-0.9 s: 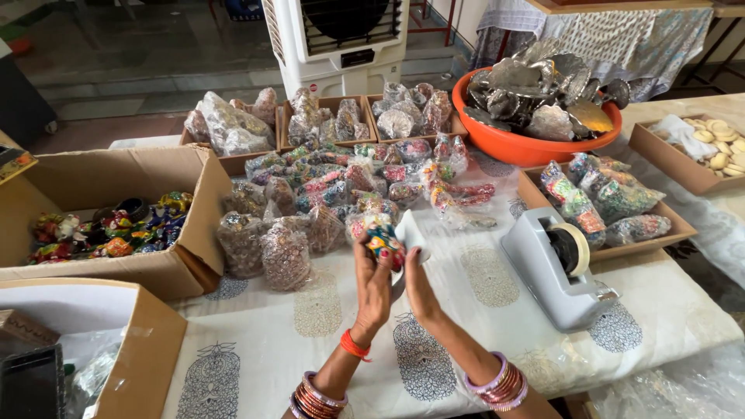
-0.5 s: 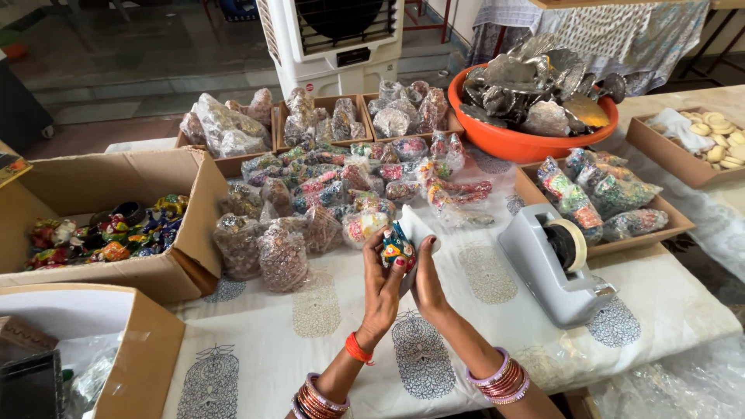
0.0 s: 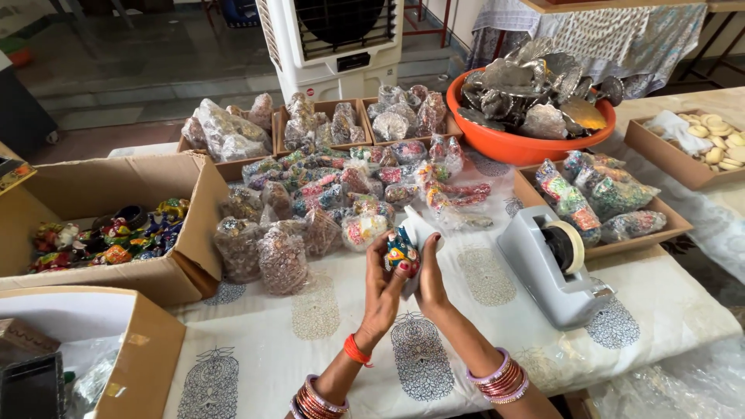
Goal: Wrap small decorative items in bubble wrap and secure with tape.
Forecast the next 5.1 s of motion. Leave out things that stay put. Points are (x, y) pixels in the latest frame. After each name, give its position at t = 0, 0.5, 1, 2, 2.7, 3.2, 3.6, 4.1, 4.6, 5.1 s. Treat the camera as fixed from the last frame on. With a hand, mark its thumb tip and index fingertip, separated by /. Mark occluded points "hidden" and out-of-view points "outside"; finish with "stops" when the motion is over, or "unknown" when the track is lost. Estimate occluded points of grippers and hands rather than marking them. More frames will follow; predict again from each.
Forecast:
small teal painted figurine: (400, 253) (390, 246) (394, 249) (396, 253) (362, 240) (366, 246) (385, 258) (379, 255) (357, 241) (369, 251)
white wiping cloth: (419, 234) (409, 233) (410, 235) (409, 234) (376, 248) (380, 239) (398, 229) (398, 234) (371, 248) (362, 258)
left hand: (405, 262)/(389, 234) (397, 257)/(382, 229) (400, 261)/(387, 230) (401, 263)/(398, 236) (367, 246)/(369, 234) (369, 248)/(369, 235) (384, 255)/(388, 237) (379, 248)/(381, 240) (356, 241)/(357, 241) (358, 245)/(359, 242)
right hand: (436, 238)/(399, 237) (423, 240)/(391, 235) (427, 239)/(394, 237) (416, 240)/(403, 257) (366, 272)/(376, 227) (374, 255)/(373, 223) (404, 234)/(388, 248) (387, 248)/(382, 238) (363, 275)/(368, 233) (354, 289)/(357, 244)

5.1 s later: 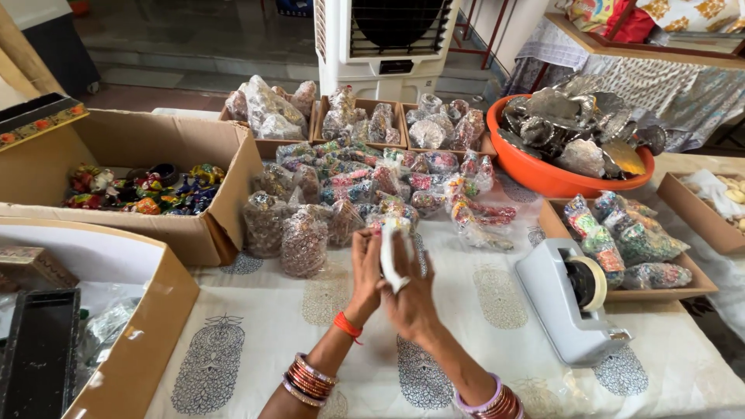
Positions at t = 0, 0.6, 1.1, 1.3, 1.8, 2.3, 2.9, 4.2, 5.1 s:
small teal painted figurine: (394, 251) (407, 266) (387, 258) (405, 268) (413, 268) (398, 275) hidden (397, 257) (383, 242)
white wiping cloth: (390, 256) (421, 241) (403, 252) (426, 233) (431, 236) (410, 241) (398, 257) (415, 247) (406, 262)
left hand: (387, 242)/(387, 240) (393, 247)/(399, 245) (383, 237)/(387, 240) (404, 245)/(412, 241) (409, 247)/(424, 245) (395, 245)/(412, 249) (382, 235)/(387, 263) (392, 239)/(399, 234) (390, 241)/(377, 230)
right hand: (378, 285)/(387, 241) (439, 249)/(417, 239) (407, 264)/(403, 234) (432, 247)/(412, 237) (432, 248)/(435, 222) (403, 262)/(404, 222) (393, 266)/(391, 233) (426, 247)/(431, 219) (396, 269)/(406, 230)

